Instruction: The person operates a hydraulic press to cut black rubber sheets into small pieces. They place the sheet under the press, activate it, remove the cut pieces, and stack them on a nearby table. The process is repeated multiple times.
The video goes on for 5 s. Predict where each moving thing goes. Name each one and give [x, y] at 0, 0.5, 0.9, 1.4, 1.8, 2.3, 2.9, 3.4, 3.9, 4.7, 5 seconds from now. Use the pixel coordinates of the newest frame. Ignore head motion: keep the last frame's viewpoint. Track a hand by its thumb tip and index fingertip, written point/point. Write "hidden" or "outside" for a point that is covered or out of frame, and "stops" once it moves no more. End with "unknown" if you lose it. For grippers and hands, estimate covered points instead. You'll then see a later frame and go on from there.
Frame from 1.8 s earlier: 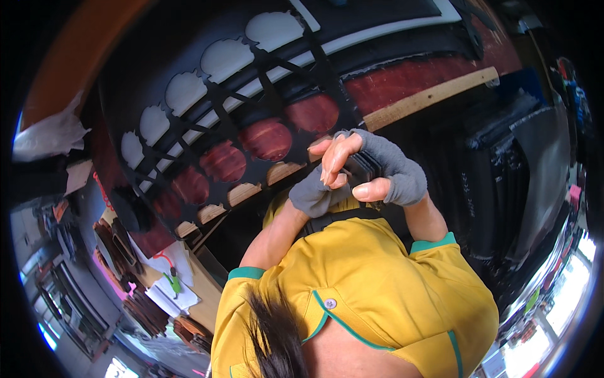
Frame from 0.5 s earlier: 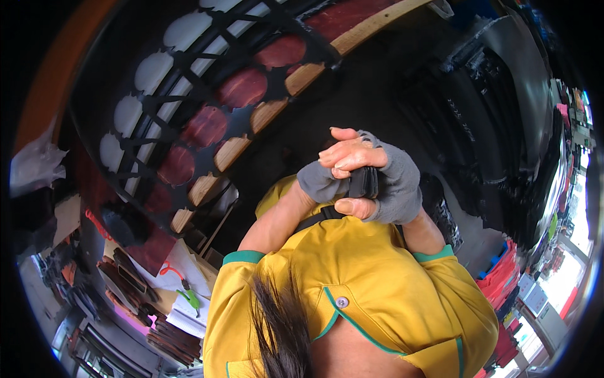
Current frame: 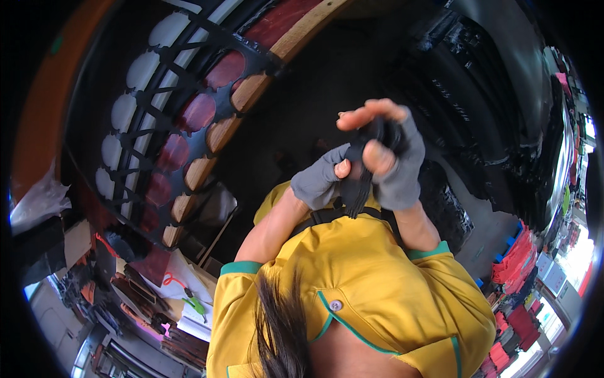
thin stack of black rubber pieces: [363, 170] [384, 162] [386, 169] [390, 173] [391, 172] [394, 171] [393, 156] [387, 138] [369, 141] [340, 140] [334, 145]
left hand: [346, 161]/[371, 156] [361, 167]/[381, 183] [360, 169]/[385, 189] [365, 172]/[394, 183] [369, 177]/[397, 177] [372, 177]/[405, 181] [369, 160]/[403, 167] [374, 146]/[404, 155] [365, 126]/[361, 111] [329, 133]/[326, 120] [326, 142]/[320, 125]
right hand: [361, 144]/[364, 105] [405, 104]/[383, 94] [405, 126]/[392, 104] [398, 127]/[392, 107] [392, 132]/[378, 110] [409, 139]/[365, 111] [400, 111]/[358, 91] [365, 92]/[337, 81] [333, 97]/[311, 92] [391, 172]/[375, 110] [395, 157]/[367, 114]

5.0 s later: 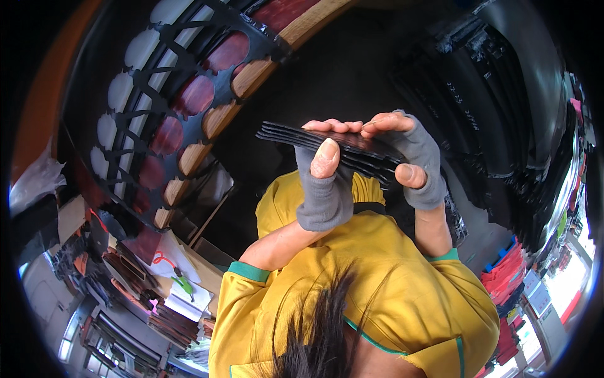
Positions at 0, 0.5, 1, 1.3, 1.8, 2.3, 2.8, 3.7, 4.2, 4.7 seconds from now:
thin stack of black rubber pieces: [336, 149] [333, 138] [343, 143] [367, 148] [390, 163] [394, 169] [385, 171] [396, 156] [384, 142] [395, 153]
left hand: [327, 145]/[323, 123] [303, 127]/[333, 127] [341, 138]/[335, 120] [398, 166]/[354, 124] [409, 197]/[382, 137] [391, 206]/[392, 139] [384, 203]/[386, 141] [391, 156]/[378, 132] [375, 149]/[358, 122] [400, 157]/[397, 119]
right hand: [400, 173]/[376, 119] [392, 142]/[369, 118] [414, 164]/[378, 119] [431, 170]/[411, 103] [402, 212]/[395, 141] [386, 202]/[386, 153] [378, 202]/[375, 154] [385, 174]/[389, 137] [372, 165]/[375, 121] [404, 98]/[385, 98]

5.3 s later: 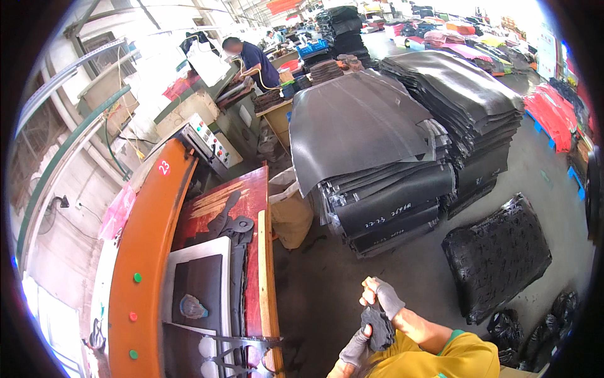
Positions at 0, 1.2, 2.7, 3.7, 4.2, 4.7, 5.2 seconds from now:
thin stack of black rubber pieces: [377, 327] [447, 307] outside outside hidden hidden hidden
left hand: [365, 329]/[384, 320] [450, 309]/[444, 299] outside outside outside outside [316, 346]/[306, 342]
right hand: [369, 278]/[366, 286] [437, 267]/[441, 272] [313, 376]/outside [240, 377]/outside outside outside [268, 333]/[263, 324]

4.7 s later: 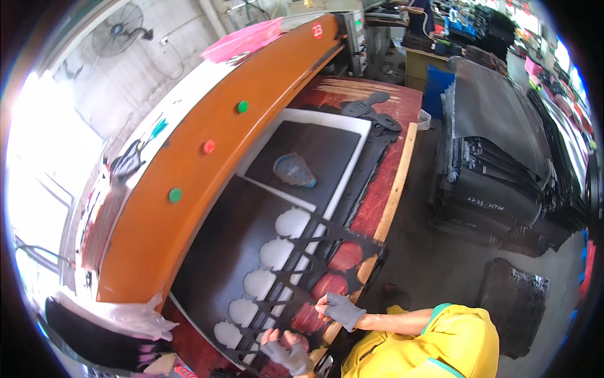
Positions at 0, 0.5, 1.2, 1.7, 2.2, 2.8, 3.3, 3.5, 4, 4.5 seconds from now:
thick stack of black rubber pieces: outside outside outside outside outside [240, 377] outside outside outside outside
left hand: [288, 334]/[278, 333] [408, 276]/[403, 267] [414, 281]/[411, 275] [335, 328]/[327, 328] outside [239, 377]/outside [237, 372]/outside outside outside outside
right hand: [316, 306]/[316, 307] [373, 239]/[375, 227] [369, 237]/[365, 227] [357, 232]/[353, 219] [298, 274]/[293, 267] [271, 328]/[262, 325] [274, 325]/[265, 323] [276, 323]/[267, 322] [271, 364]/[262, 361] outside/[260, 375]

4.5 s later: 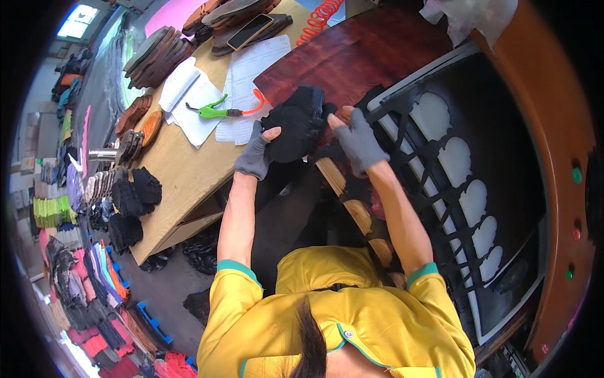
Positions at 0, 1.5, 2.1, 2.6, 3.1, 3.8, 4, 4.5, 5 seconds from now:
thick stack of black rubber pieces: [296, 124] [290, 104] [230, 172] [210, 212] [157, 214] [176, 194] [178, 193] [180, 192] [188, 195]
green air blow gun: [211, 111] [211, 111] [211, 111] [211, 111] [211, 111] [232, 103] [221, 101] [223, 147] [234, 166]
left hand: [277, 129]/[276, 114] [291, 135]/[273, 97] [264, 210]/[270, 205] [231, 240]/[219, 197] [186, 237]/[186, 208] [198, 198]/[175, 202] [199, 198]/[173, 206] [203, 201]/[172, 206] [209, 213]/[183, 194]
right hand: [329, 118]/[342, 113] [325, 73]/[324, 76] [253, 167]/[244, 156] [232, 239]/[225, 167] [174, 233]/[176, 185] [245, 106]/[239, 92] [229, 107]/[230, 93] [226, 158]/[238, 140] [235, 164]/[246, 148]

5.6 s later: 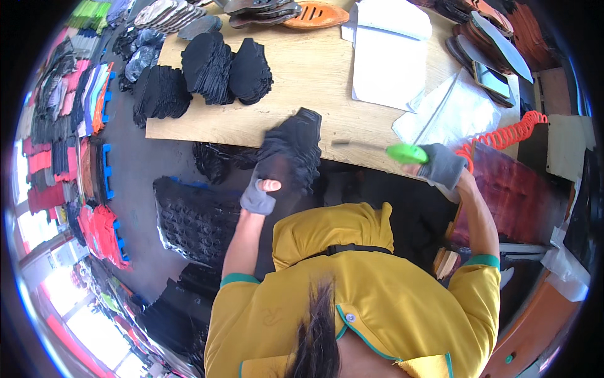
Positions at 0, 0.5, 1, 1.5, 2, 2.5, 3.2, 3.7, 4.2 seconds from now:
thick stack of black rubber pieces: [291, 156] [293, 179] [310, 220] [321, 231] [322, 229] [323, 171] [249, 62] [245, 61] [244, 72]
green air blow gun: [406, 153] [380, 117] [389, 119] stops
left hand: [275, 180]/[277, 160] [278, 213]/[277, 186] [310, 201]/[314, 170] [329, 211]/[331, 181] [318, 187]/[332, 177] [333, 199]/[341, 159] [247, 83]/[242, 86] [235, 76]/[237, 85] [275, 145]/[270, 139]
right hand: [401, 184]/[404, 172] [376, 132]/[398, 113] [339, 255]/[301, 187] [339, 252]/[321, 218] [339, 253]/[323, 215] [350, 218]/[352, 125] [264, 69]/[268, 62] [252, 61]/[272, 57] [305, 107]/[326, 100]

